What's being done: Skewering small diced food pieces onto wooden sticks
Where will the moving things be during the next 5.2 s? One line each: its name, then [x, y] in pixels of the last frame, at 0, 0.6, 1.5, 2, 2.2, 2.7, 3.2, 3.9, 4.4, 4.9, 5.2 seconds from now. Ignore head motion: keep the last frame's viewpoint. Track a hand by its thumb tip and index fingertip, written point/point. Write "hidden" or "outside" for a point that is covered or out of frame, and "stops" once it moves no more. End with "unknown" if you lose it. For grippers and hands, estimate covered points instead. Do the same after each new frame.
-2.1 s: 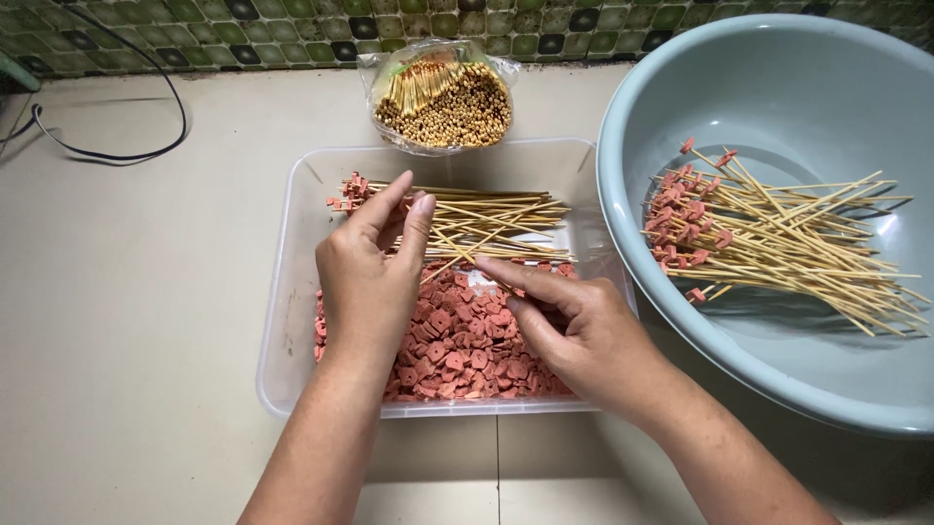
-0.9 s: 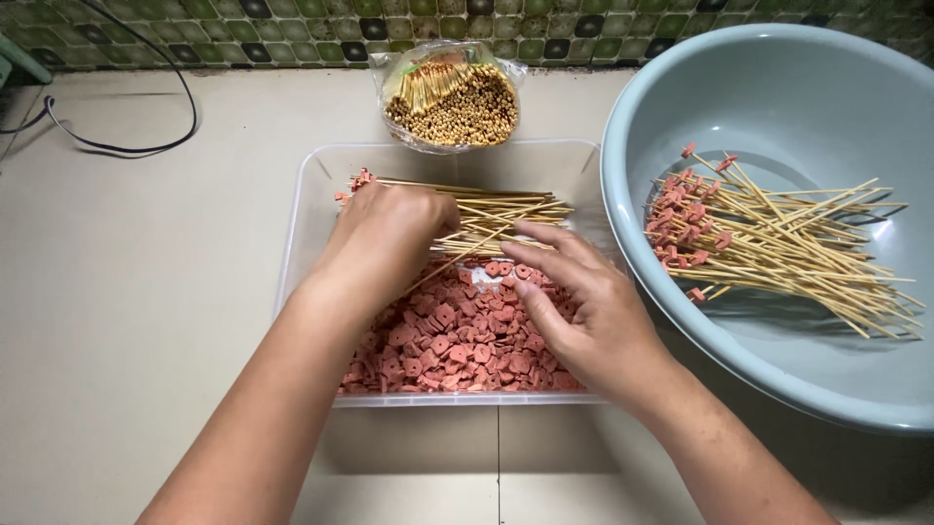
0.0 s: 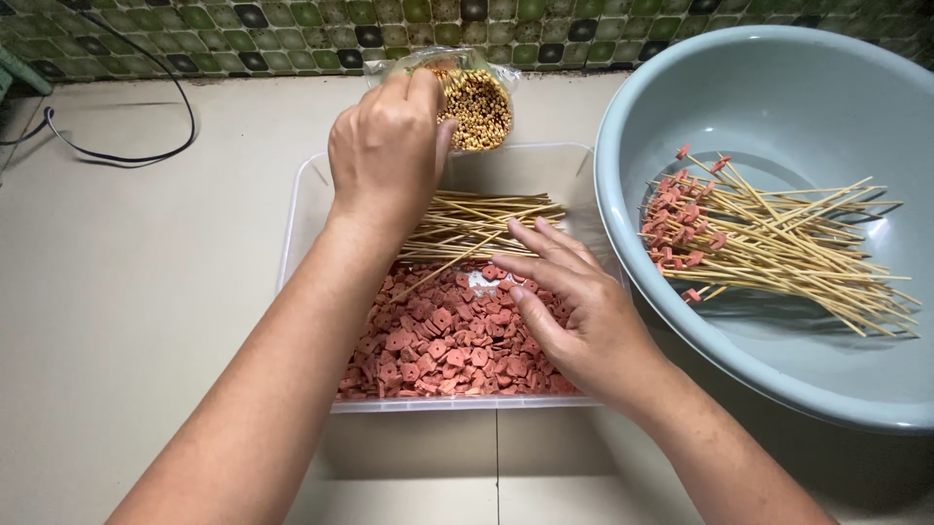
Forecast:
wooden skewer: hidden hidden [544, 209] [528, 187] [453, 222] [436, 241] [440, 239] [451, 242] stops
left hand: [451, 124]/[429, 105] [433, 101]/[440, 108] [622, 347]/[617, 354] [515, 365]/[495, 266] [489, 353]/[488, 298] [474, 310]/[482, 301] [435, 234]/[440, 222] [376, 198]/[363, 178] [365, 196]/[353, 179] [381, 204]/[367, 181] [372, 209]/[378, 178]
right hand: [516, 291]/[491, 259] [522, 290]/[490, 259] [570, 251]/[543, 199] [553, 261]/[527, 222] [523, 285]/[496, 252] [523, 295]/[487, 266] [526, 301]/[485, 257] [533, 305]/[487, 261] stops

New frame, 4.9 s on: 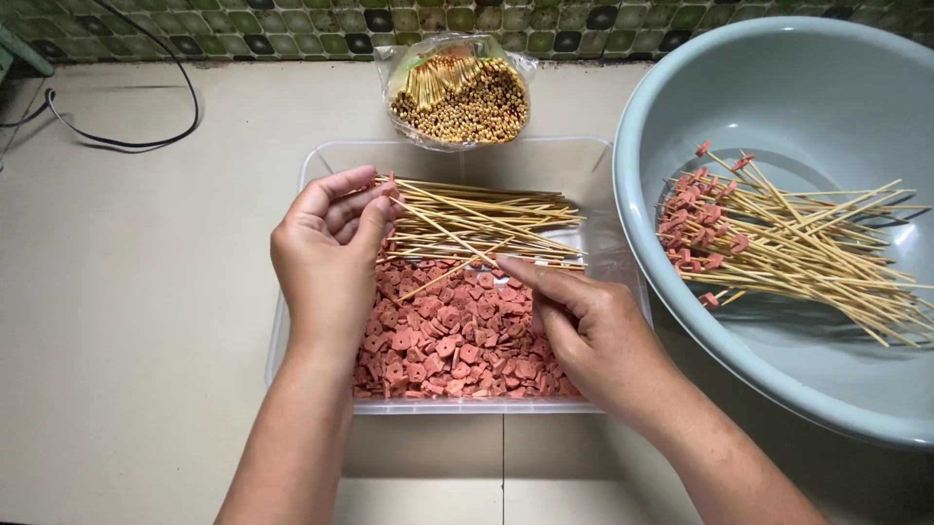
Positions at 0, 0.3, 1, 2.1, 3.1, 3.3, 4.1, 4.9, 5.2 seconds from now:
wooden skewer: hidden hidden hidden hidden hidden hidden [544, 219] [517, 210] [517, 211]
left hand: [388, 200]/[373, 175] [379, 205]/[385, 173] [390, 216]/[403, 181] [443, 102]/[428, 77] [440, 88]/[440, 102] [445, 86]/[458, 102] [626, 367]/[580, 354] [509, 339]/[505, 338] [527, 367]/[525, 350]
right hand: [548, 311]/[500, 261] [548, 310]/[501, 259] [547, 308]/[501, 258] [529, 302]/[509, 248] [529, 294]/[510, 245] [532, 295]/[513, 245] [558, 253]/[543, 205] [552, 281]/[532, 225] [551, 282]/[530, 229]

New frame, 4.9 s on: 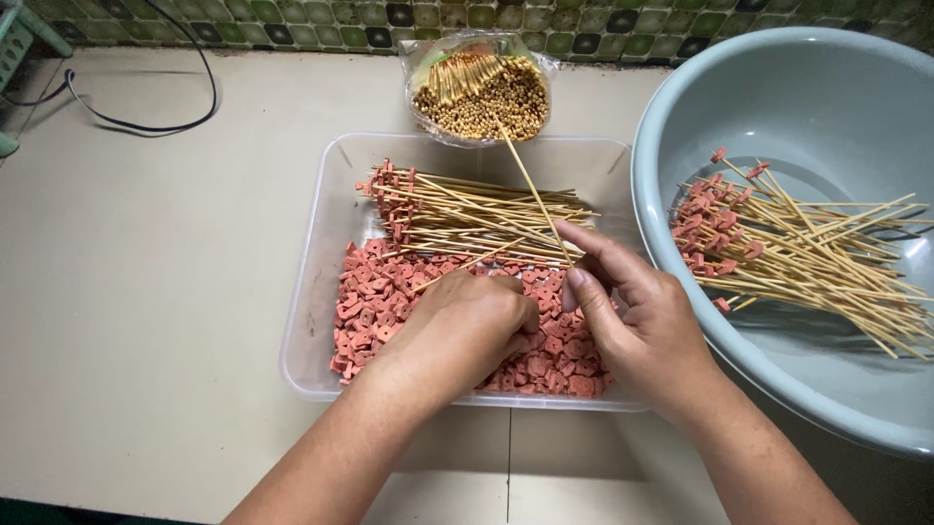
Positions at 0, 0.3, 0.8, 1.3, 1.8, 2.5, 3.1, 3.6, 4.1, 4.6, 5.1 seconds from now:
wooden skewer: [541, 207] [541, 208] [538, 207] [530, 210] [514, 219] [500, 247] [497, 242] [504, 243] stops
pink diced food piece: hidden hidden [566, 368] [556, 323] [478, 207] [447, 199] [436, 187] [442, 188] [457, 184] [450, 185] [456, 191]
left hand: [524, 336]/[519, 335] [541, 365]/[540, 348] [557, 375]/[571, 377] [554, 328]/[563, 325] [477, 209]/[480, 195] [452, 199]/[441, 169] [433, 186]/[421, 167] [441, 192]/[439, 174] [462, 212]/[460, 169] [454, 208]/[429, 155] [456, 206]/[460, 175]
right hand: [573, 279]/[555, 223] [572, 280]/[553, 226] [577, 280]/[555, 228] [576, 280]/[555, 231] [571, 294]/[541, 239] [556, 302]/[520, 256] [559, 300]/[520, 255] stops

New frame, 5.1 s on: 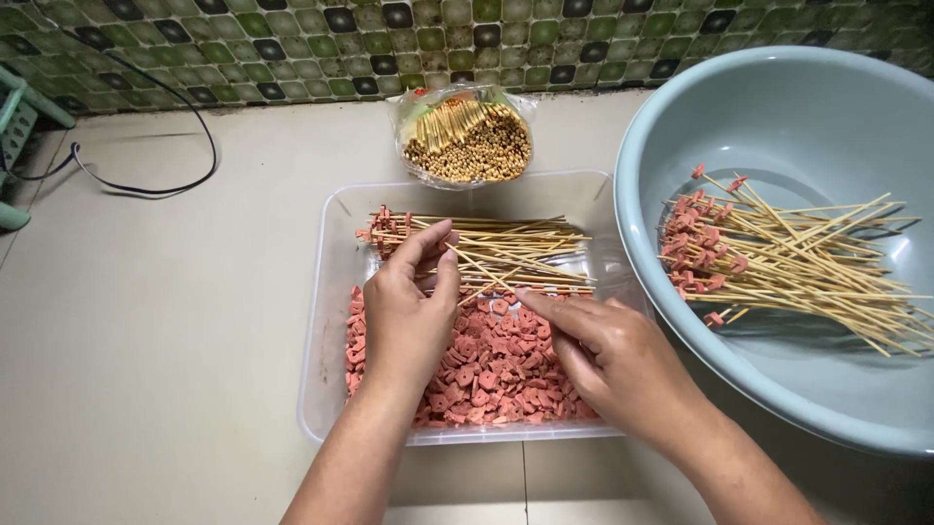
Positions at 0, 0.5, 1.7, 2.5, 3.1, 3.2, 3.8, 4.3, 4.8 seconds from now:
wooden skewer: hidden hidden hidden [604, 285] [620, 239] [623, 257] [554, 318] [529, 305] [490, 288]
left hand: [451, 254]/[452, 224] [493, 299]/[506, 269] [469, 138]/[455, 139] [659, 419]/[662, 431] [542, 338]/[551, 320] [507, 330]/[529, 318] [428, 338]/[452, 342] [486, 296]/[467, 303] [528, 400]/[517, 339]
right hand: [557, 334]/[515, 291] [555, 338]/[513, 295] [554, 336]/[520, 297] [589, 274]/[565, 223] [558, 290]/[560, 274] [566, 279]/[565, 256] [576, 309]/[563, 289] [582, 343]/[565, 344] [565, 330]/[527, 308]

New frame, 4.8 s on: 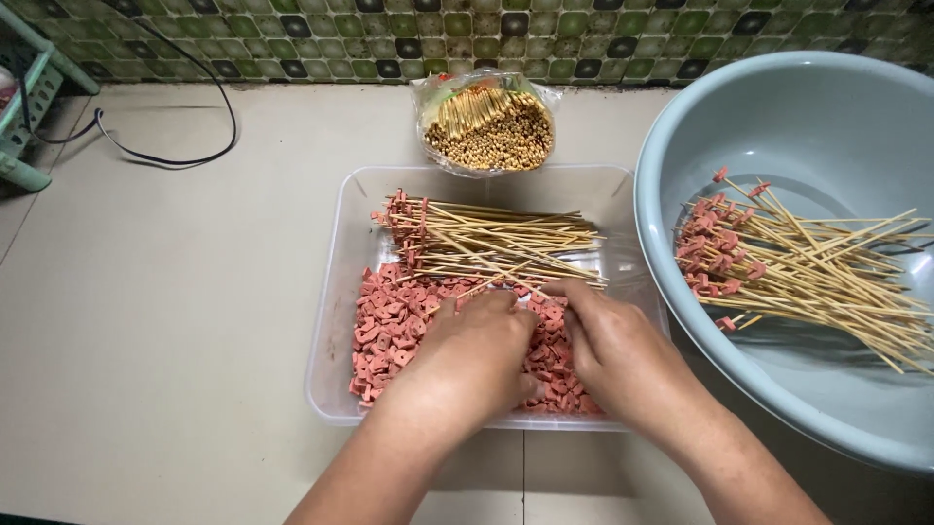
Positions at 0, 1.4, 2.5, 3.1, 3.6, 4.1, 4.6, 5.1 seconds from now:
wooden skewer: [504, 273] [488, 269] [487, 272] [485, 269] [487, 270] [494, 261] [512, 264] [506, 269]
left hand: [535, 385]/[527, 325] [459, 338]/[496, 321] [473, 361]/[487, 329] [470, 329]/[495, 300] [473, 334]/[510, 307] [492, 277]/[501, 255] [453, 228]/[454, 213] [439, 221]/[433, 207]

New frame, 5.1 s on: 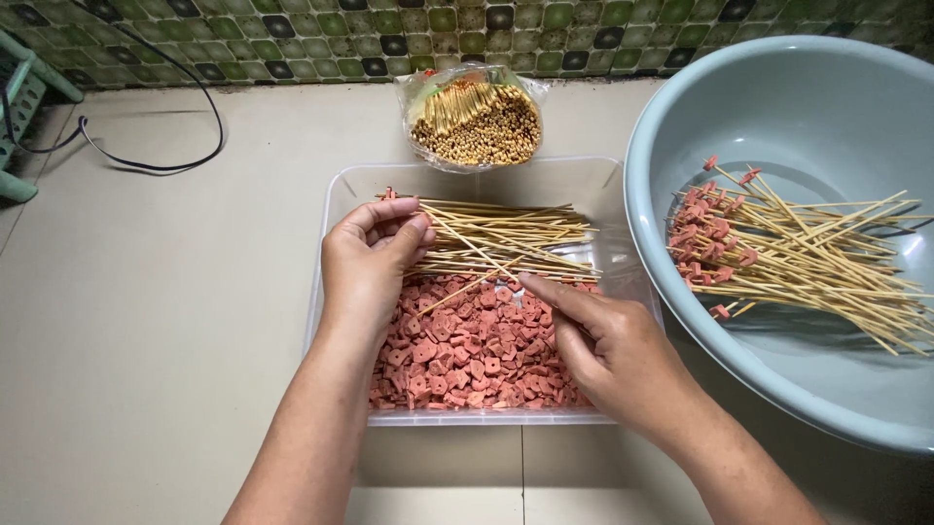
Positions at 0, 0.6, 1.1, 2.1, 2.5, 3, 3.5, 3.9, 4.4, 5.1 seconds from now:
wooden skewer: [493, 264] [488, 267] [489, 267] [485, 264] [486, 264] [492, 264] [482, 205] hidden hidden hidden
left hand: [425, 218]/[418, 204] [419, 216]/[412, 201] [396, 222]/[408, 200] [400, 205]/[385, 191] [414, 208]/[390, 188] [481, 268]/[481, 240] [408, 197]/[419, 209] [449, 201]/[444, 191] [452, 264]/[461, 278] [498, 212]/[458, 202]
right hand: [566, 324]/[521, 280] [565, 327]/[516, 282] [567, 325]/[519, 284] [558, 320]/[530, 282] [561, 319]/[533, 283] [562, 322]/[528, 280] [579, 301]/[555, 257] [572, 317]/[537, 290] stops

